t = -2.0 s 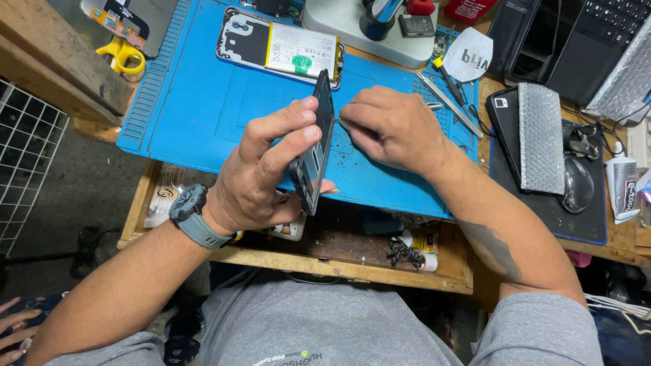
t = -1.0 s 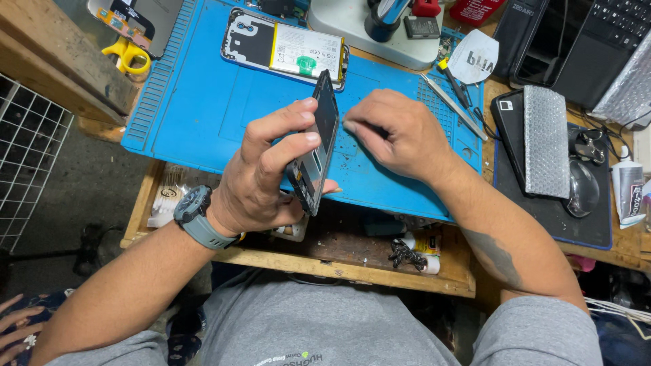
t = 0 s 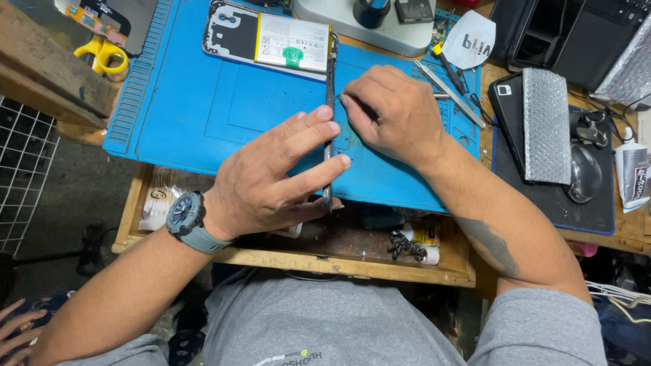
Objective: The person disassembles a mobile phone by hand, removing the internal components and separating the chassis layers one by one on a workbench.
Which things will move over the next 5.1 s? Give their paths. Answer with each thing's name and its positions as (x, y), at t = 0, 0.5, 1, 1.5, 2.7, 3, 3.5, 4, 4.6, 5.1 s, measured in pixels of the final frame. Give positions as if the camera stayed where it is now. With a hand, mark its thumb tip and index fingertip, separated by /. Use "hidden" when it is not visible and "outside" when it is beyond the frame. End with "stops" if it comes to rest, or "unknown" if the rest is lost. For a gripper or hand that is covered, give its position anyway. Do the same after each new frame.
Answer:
left hand: (337, 200)/(343, 161) (336, 208)/(329, 159) stops
right hand: (337, 95)/(343, 92) (338, 96)/(343, 90) (338, 103)/(342, 96) (339, 99)/(342, 92) (347, 107)/(350, 100) (348, 111)/(350, 103) (352, 91)/(354, 85) (347, 94)/(358, 90) (346, 97)/(356, 94) (346, 98)/(356, 96)

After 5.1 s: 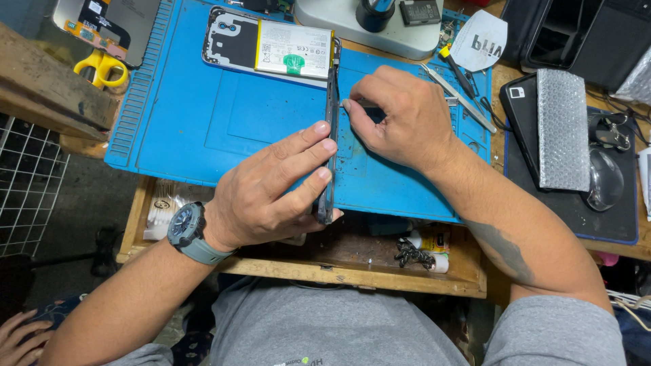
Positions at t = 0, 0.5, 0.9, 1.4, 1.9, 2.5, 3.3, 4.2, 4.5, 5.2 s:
silver precision craft knife: (451, 102) (451, 105) (450, 108) (449, 110) (449, 114) (448, 121) (450, 128) (447, 94) (447, 95) (449, 99)
right hand: (347, 104)/(358, 103) (346, 109)/(358, 105) (347, 114)/(356, 110) (347, 113)/(356, 111) (347, 119)/(359, 115) (346, 128)/(355, 123) (346, 140)/(353, 134) (347, 104)/(355, 100) (347, 104)/(354, 100) (347, 123)/(350, 111)

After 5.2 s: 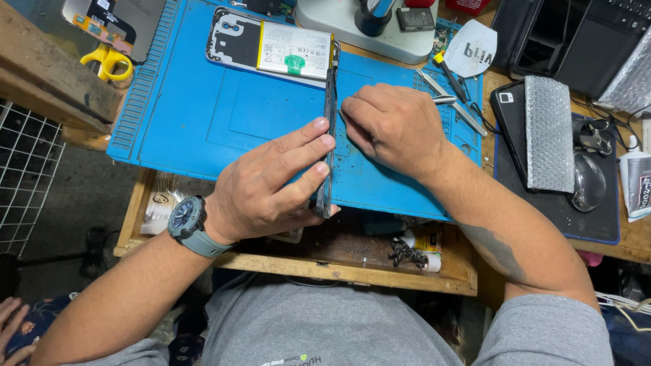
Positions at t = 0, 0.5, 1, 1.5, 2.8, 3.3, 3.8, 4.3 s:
silver precision craft knife: (444, 100) (439, 137) (450, 104) (443, 102) (443, 108) (443, 126) (437, 151) (450, 111)
left hand: (337, 209)/(327, 168) (326, 211)/(326, 169) (331, 211)/(331, 165) (335, 209)/(335, 147) (332, 207)/(334, 141) unknown
right hand: (345, 122)/(349, 110) (343, 160)/(344, 149) (354, 113)/(359, 105) (351, 101)/(358, 96) (350, 116)/(355, 109) (347, 136)/(352, 130) (344, 167)/(346, 157) (356, 105)/(362, 100)

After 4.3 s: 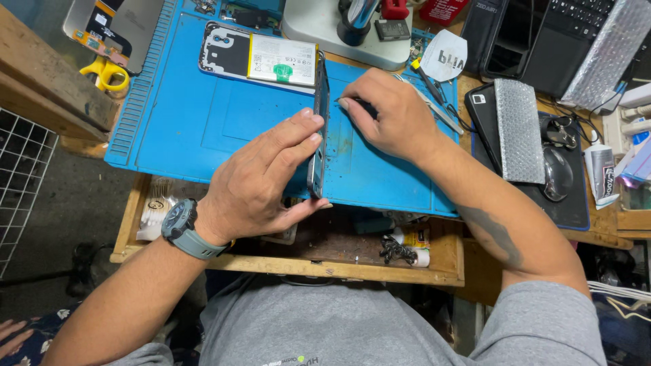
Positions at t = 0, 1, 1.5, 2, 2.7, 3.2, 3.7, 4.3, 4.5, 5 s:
black phone mid-frame chassis: (319, 130) (320, 129) (321, 131) (320, 132) (337, 130) (345, 140) (345, 153) (339, 155) (340, 153) (347, 153)
silver precision craft knife: (430, 106) (414, 138) (418, 166) (413, 152) (391, 113) (405, 103) (399, 81) (396, 81) (396, 80) (395, 104)
left hand: (326, 199)/(320, 138) (324, 199)/(319, 139) (326, 201)/(319, 140) (325, 201)/(321, 141) (305, 195)/(342, 145) (310, 180)/(320, 130) (320, 207)/(318, 137) (295, 195)/(294, 159) (295, 200)/(292, 168) (308, 218)/(305, 163)
right hand: (343, 104)/(348, 99) (334, 166)/(337, 157) (336, 193)/(333, 181) (348, 192)/(334, 183) (368, 156)/(374, 99) (383, 127)/(375, 113) (376, 141)/(376, 111) (370, 119)/(357, 103) (366, 120)/(359, 96) (374, 110)/(377, 82)

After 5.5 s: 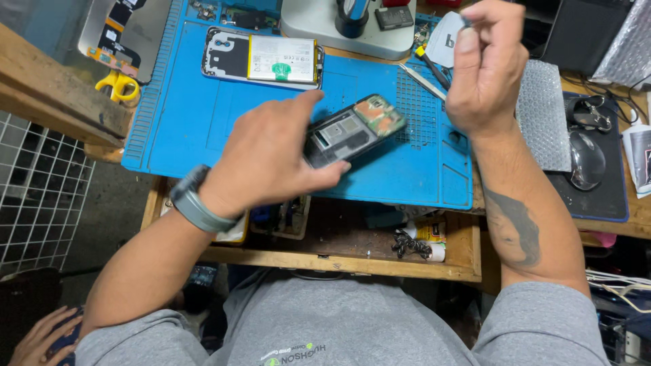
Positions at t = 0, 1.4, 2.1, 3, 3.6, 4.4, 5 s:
black phone mid-frame chassis: (351, 132) (325, 143) (331, 144) (336, 145) stops
silver precision craft knife: (468, 24) (383, 75) (388, 109) (371, 111) (368, 112) (365, 116) (350, 115)
left hand: (338, 166)/(317, 93) (307, 152)/(321, 139) (336, 187)/(314, 110) (330, 176)/(329, 137) (332, 180)/(327, 138) stops
right hand: (469, 30)/(472, 21) (386, 81)/(386, 68) (381, 111)/(367, 96) (377, 114)/(356, 99) (383, 116)/(352, 101) (381, 119)/(348, 106) (369, 118)/(340, 109)

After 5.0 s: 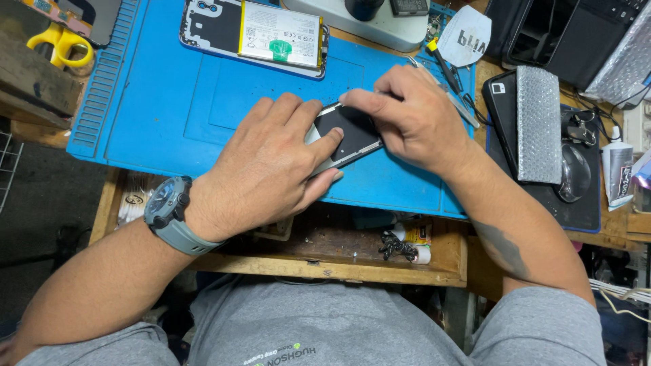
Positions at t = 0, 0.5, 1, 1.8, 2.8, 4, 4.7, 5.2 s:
black phone mid-frame chassis: (334, 142) (332, 143) (332, 138) (304, 137) (294, 139) (293, 141) (304, 143) (304, 143)
silver precision craft knife: (358, 107) (387, 113) (388, 107) (301, 112) (379, 106) (377, 97) (316, 124) (368, 90)
left hand: (334, 179)/(332, 134) (330, 173)/(336, 115) (328, 134)/(302, 147) outside (284, 177)/(245, 125) (286, 181)/(246, 109) (266, 151)/(255, 138) (106, 185)/(126, 194)
right hand: (377, 112)/(349, 100) (395, 116)/(376, 104) (386, 113)/(372, 89) (301, 123)/(291, 106) (295, 133)/(270, 115) (291, 136)/(265, 121) (313, 141)/(262, 137) (341, 111)/(315, 103)

